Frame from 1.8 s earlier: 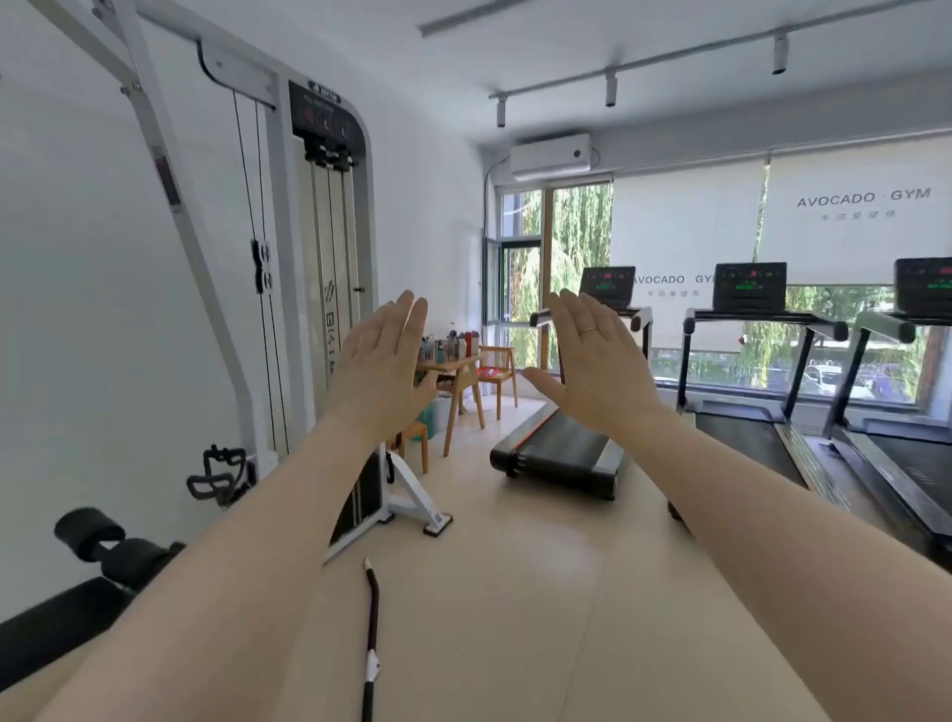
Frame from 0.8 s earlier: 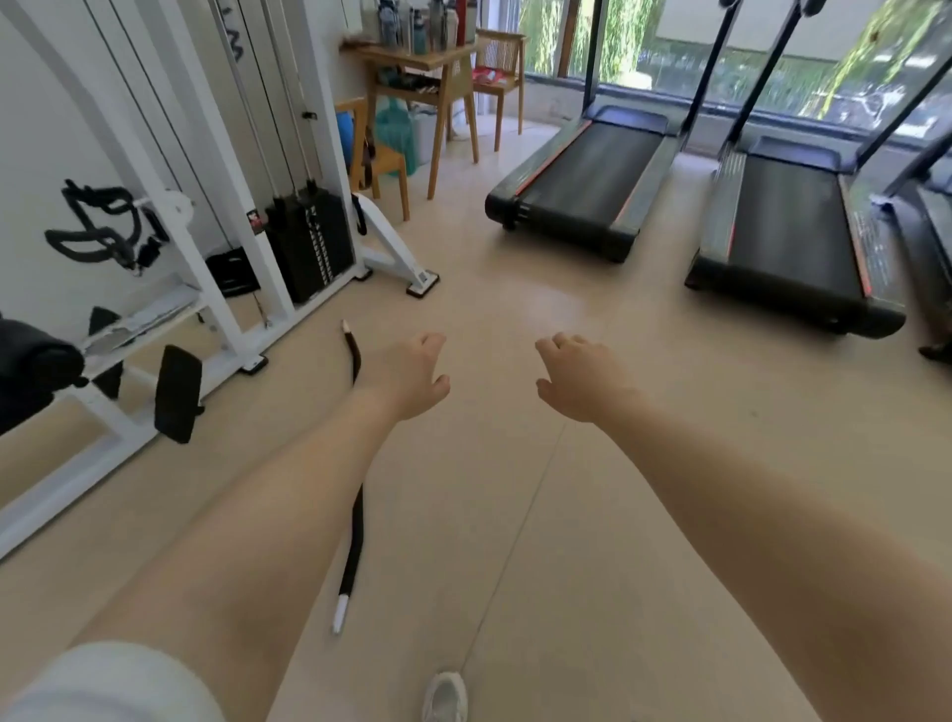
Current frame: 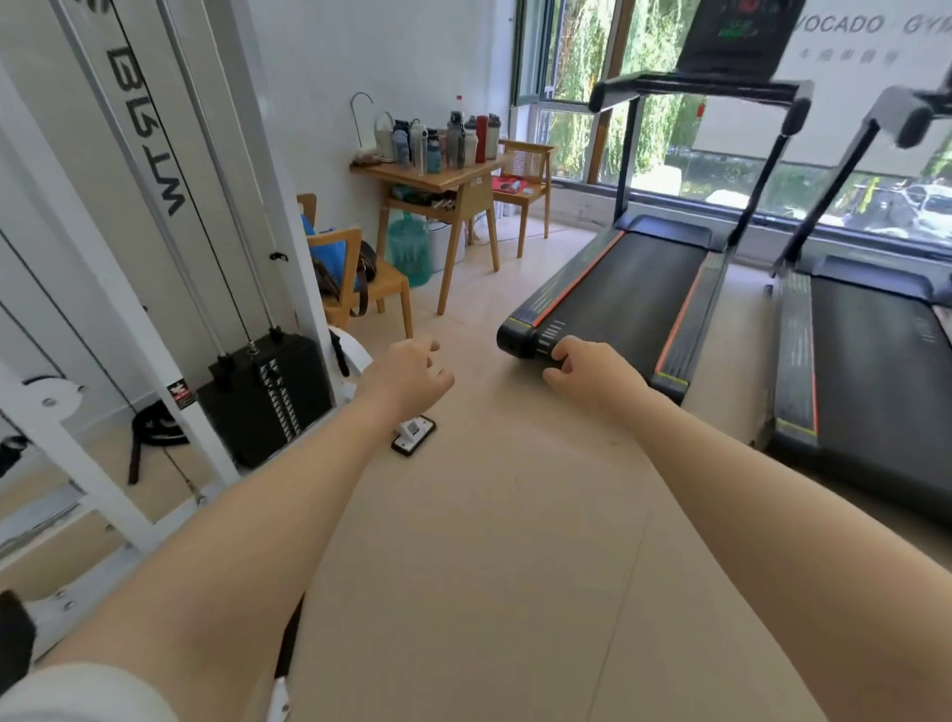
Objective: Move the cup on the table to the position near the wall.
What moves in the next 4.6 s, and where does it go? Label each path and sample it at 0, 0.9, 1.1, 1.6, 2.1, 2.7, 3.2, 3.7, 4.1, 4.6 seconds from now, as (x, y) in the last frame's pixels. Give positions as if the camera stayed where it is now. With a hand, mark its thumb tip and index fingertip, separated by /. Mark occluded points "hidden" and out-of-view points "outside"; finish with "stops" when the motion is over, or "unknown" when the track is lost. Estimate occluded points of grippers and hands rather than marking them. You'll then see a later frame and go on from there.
clear bottle with white lid: (416, 144) (416, 144) (416, 144) (416, 144) (416, 144) (422, 147) (422, 141) (389, 136) (380, 138) (375, 134)
clear Foyes shaker with grey lid: hidden hidden hidden (420, 129) (420, 129) (420, 129) (423, 133) (415, 116) (396, 97) (387, 137)
left hand: (451, 367)/(438, 340) (459, 195)/(457, 192) (462, 182)/(459, 178) (456, 146)/(451, 140) (433, 115)/(429, 108) (431, 130)/(420, 123) (427, 126)/(415, 115) (397, 125)/(384, 112) (387, 131)/(375, 120) (382, 130)/(370, 119)
right hand: (549, 369)/(555, 356) (495, 199)/(499, 197) (491, 187)/(495, 185) (473, 153)/(473, 154) (452, 118)/(452, 118) (421, 108)/(417, 107) (416, 126)/(411, 122) (413, 112)/(405, 104) (395, 93)/(391, 84) (384, 132)/(381, 124)

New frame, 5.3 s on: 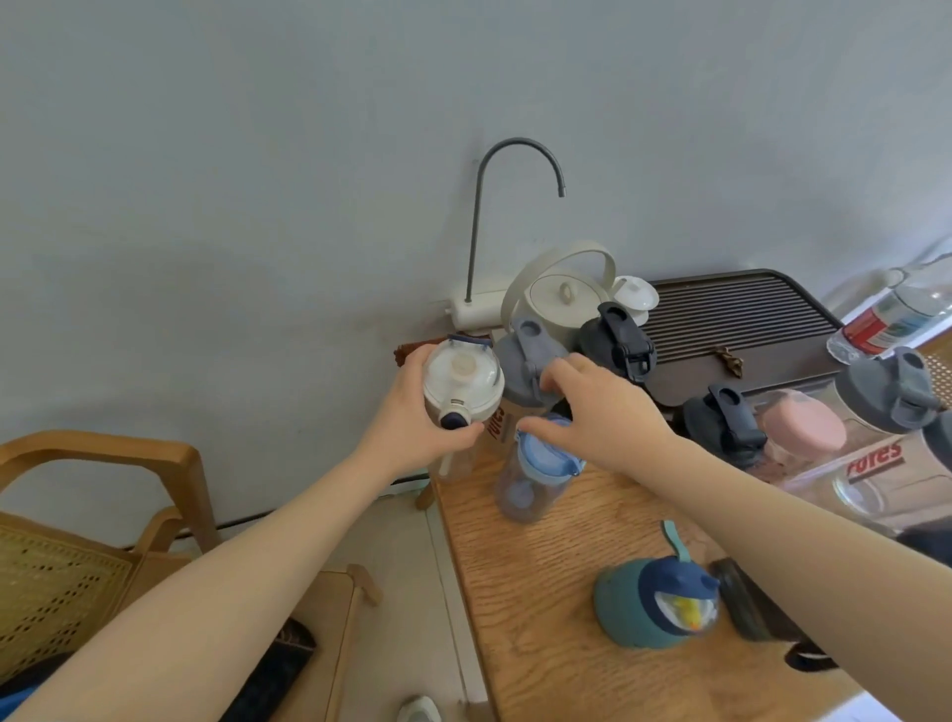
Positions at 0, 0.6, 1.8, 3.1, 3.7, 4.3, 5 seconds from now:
clear bottle with white lid: (461, 405) (479, 428) hidden (478, 430) stops
red thermos: outside outside outside outside outside outside (585, 663)
large smoky grey bottle with strap: (766, 603) (766, 603) (766, 603) (766, 603) (766, 603) (888, 620) (827, 576)
small clear bottle with light blue lid: (537, 473) (559, 497) hidden (573, 492) stops
left hand: (487, 428)/(456, 350) (529, 469)/(458, 356) outside outside outside outside (669, 667)/(592, 616)
right hand: (518, 425)/(543, 385) (545, 495)/(560, 435) outside outside outside (932, 632)/(905, 518) outside

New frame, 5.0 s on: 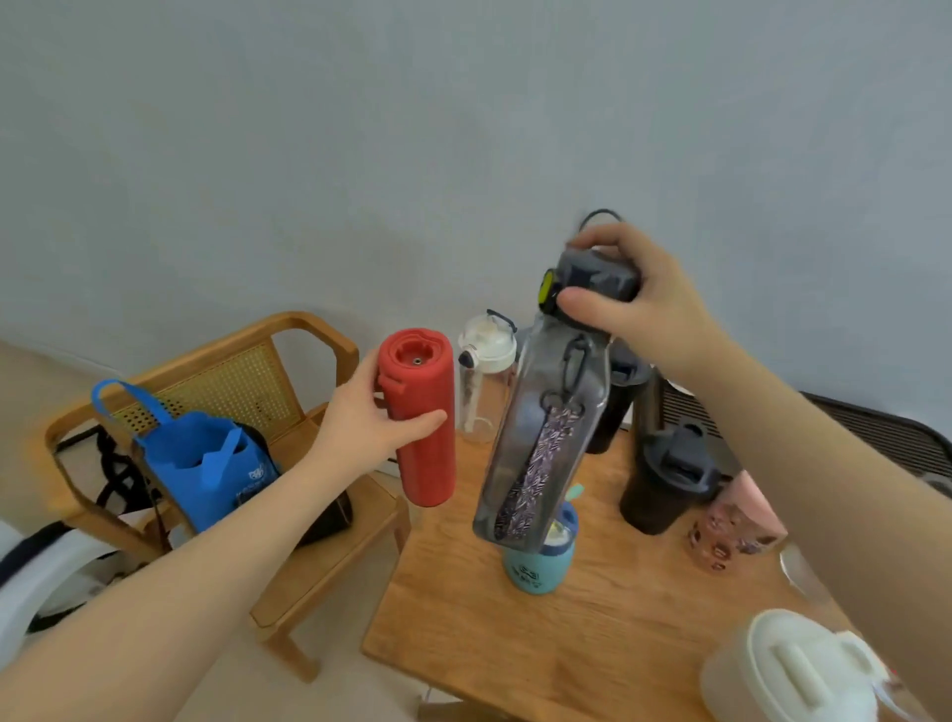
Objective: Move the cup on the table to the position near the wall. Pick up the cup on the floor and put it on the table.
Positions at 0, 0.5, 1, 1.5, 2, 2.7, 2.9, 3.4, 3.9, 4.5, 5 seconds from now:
clear bottle with white lid: (485, 375) (485, 375) (485, 375) (485, 375) (485, 375) (485, 375) (485, 375) (485, 375) (485, 375) (485, 375) (449, 508)
red thermos: (421, 417) (371, 352) (358, 318) (407, 338) (439, 334) (488, 332) stops
large smoky grey bottle with strap: (547, 405) (445, 406) (426, 334) (461, 330) (489, 353) (494, 365) (496, 367) (510, 351) stops
left hand: (442, 405)/(413, 339) (392, 346)/(377, 299) (378, 307)/(366, 274) (421, 329)/(417, 299) (455, 325)/(449, 297) (498, 333)/(498, 299) (491, 339)/(503, 302) (360, 407)/(368, 389) (323, 439)/(338, 419) (429, 457)/(441, 446) (450, 487)/(463, 483)
right hand: (538, 312)/(553, 259) (427, 377)/(432, 331) (427, 274)/(458, 250) (449, 290)/(474, 266) (479, 320)/(487, 288) (492, 335)/(499, 294) (491, 340)/(507, 286) (375, 385)/(384, 383) (348, 466)/(360, 466) (443, 509)/(459, 517) (469, 540)/(499, 557)

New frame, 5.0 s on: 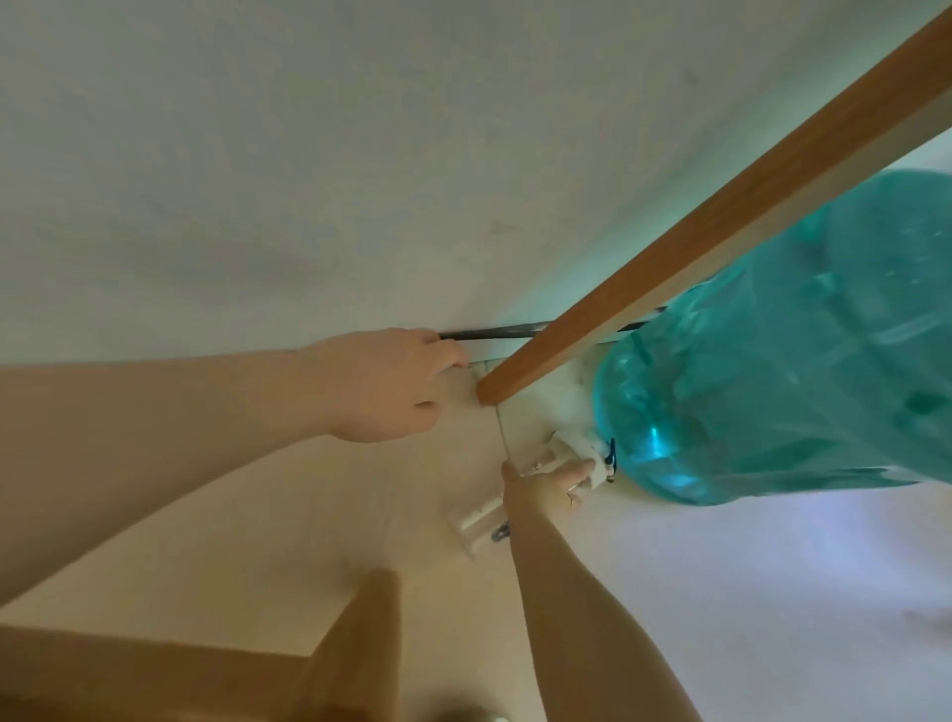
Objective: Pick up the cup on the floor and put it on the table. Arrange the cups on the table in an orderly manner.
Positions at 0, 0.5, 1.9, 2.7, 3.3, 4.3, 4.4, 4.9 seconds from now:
clear bottle with white lid: (528, 494) (471, 422) hidden hidden hidden hidden hidden hidden
left hand: (444, 393)/(471, 353) (314, 275)/(367, 179) unknown
right hand: (508, 465)/(592, 463) (415, 483)/(518, 325) unknown

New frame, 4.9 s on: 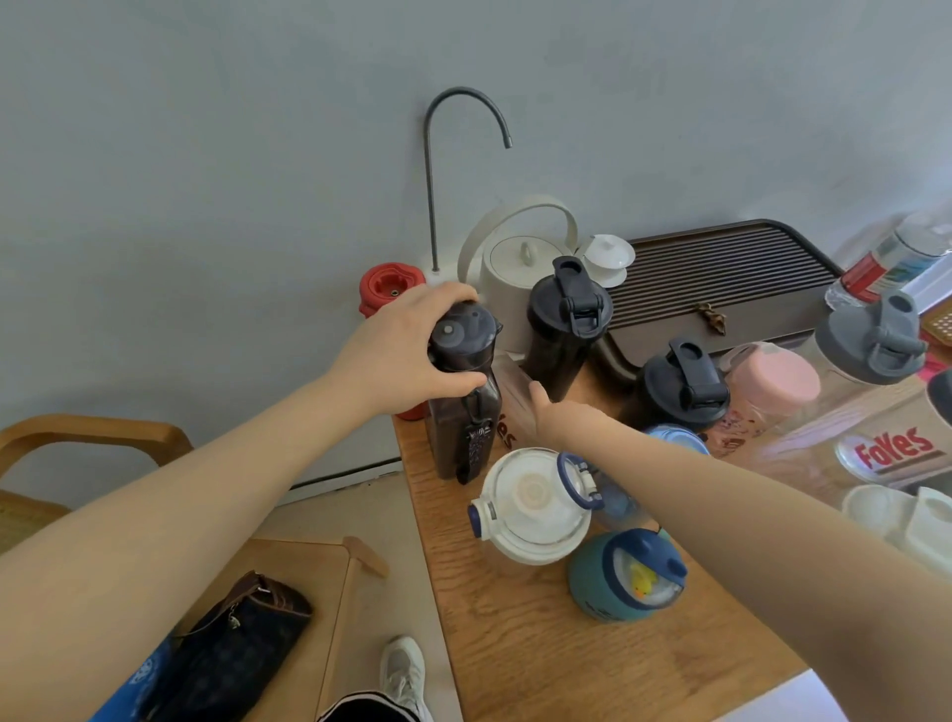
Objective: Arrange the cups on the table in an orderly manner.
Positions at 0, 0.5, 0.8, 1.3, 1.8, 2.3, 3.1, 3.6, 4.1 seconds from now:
clear Foyes shaker with grey lid: (516, 405) (527, 410) (526, 410) (529, 409) (561, 393) (539, 383) (572, 408) (572, 408) (564, 406)
large smoky grey bottle with strap: (464, 393) (461, 387) (465, 386) (465, 391) (471, 369) (469, 356) (499, 325) (537, 329) (532, 326)
tall black shaker: (564, 327) (564, 327) (564, 327) (564, 327) (564, 327) (564, 327) (563, 307) (593, 321) (593, 317)
left hand: (483, 375)/(479, 297) (488, 365)/(480, 284) (496, 363)/(482, 279) (493, 365)/(478, 277) (502, 344)/(492, 260) (509, 337)/(503, 253) (526, 306)/(511, 228) (538, 299)/(517, 228) (445, 317)/(387, 227)
right hand: (539, 441)/(534, 377) (572, 461)/(546, 422) (576, 461)/(559, 443) (572, 439)/(575, 437) (573, 334)/(570, 342) (523, 411)/(548, 298) (559, 314)/(579, 239) (579, 330)/(581, 255) (562, 433)/(542, 340)

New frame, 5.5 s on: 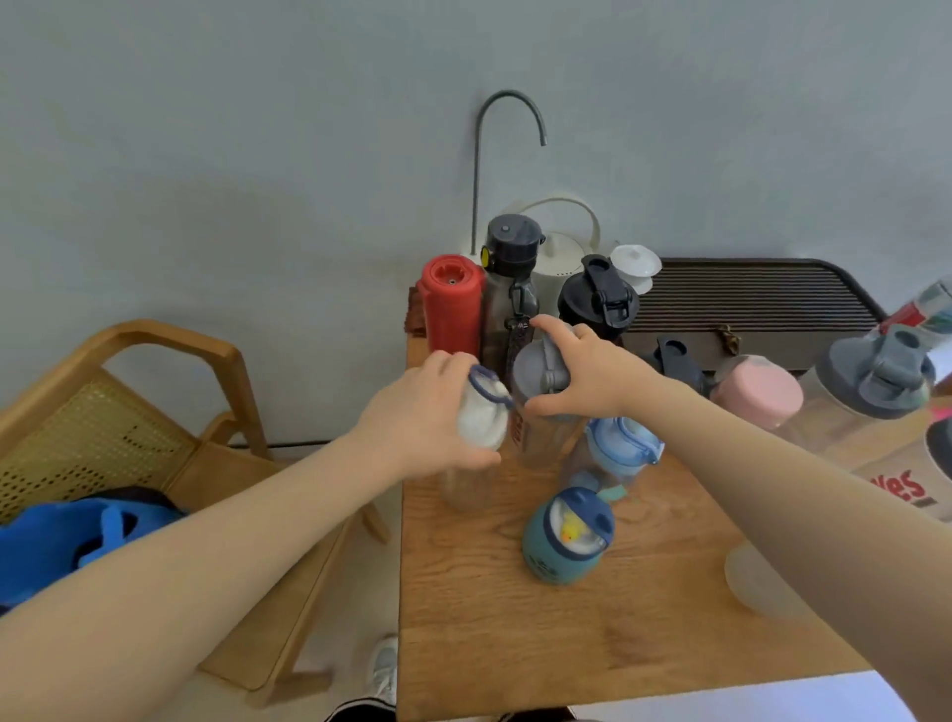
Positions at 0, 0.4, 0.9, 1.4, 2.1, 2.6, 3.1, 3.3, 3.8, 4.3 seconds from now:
clear bottle with white lid: (474, 435) (460, 409) (463, 420) (446, 383) (427, 376) stops
clear Foyes shaker with grey lid: (544, 399) (528, 404) (529, 402) (511, 384) (531, 386) stops
small clear bottle with light blue lid: (610, 459) (610, 459) (610, 459) (610, 459) (610, 459) (666, 492) (717, 509) (732, 508) stops
short black shaker: (674, 366) (674, 366) (674, 366) (674, 366) (674, 366) (674, 366) (667, 408) (670, 407) (664, 462) (681, 478)
pink-lidded patterned bottle: (754, 395) (754, 395) (754, 395) (754, 395) (754, 395) (754, 395) (754, 395) (754, 395) (754, 395) (812, 418)
left hand: (500, 447)/(478, 359) (492, 416)/(460, 332) (456, 450)/(476, 343) (467, 387)/(440, 311) (535, 387)/(513, 306) (594, 444)/(590, 399) (702, 426)/(673, 342) (694, 427)/(671, 349) (671, 478)/(649, 402) (840, 424)/(851, 367)
right hand: (525, 406)/(527, 316) (507, 407)/(514, 321) (510, 426)/(510, 320) (490, 394)/(500, 297) (618, 397)/(624, 357) (678, 503)/(654, 429) (734, 511)/(711, 436) (735, 474)/(742, 404) (840, 366)/(937, 326) outside

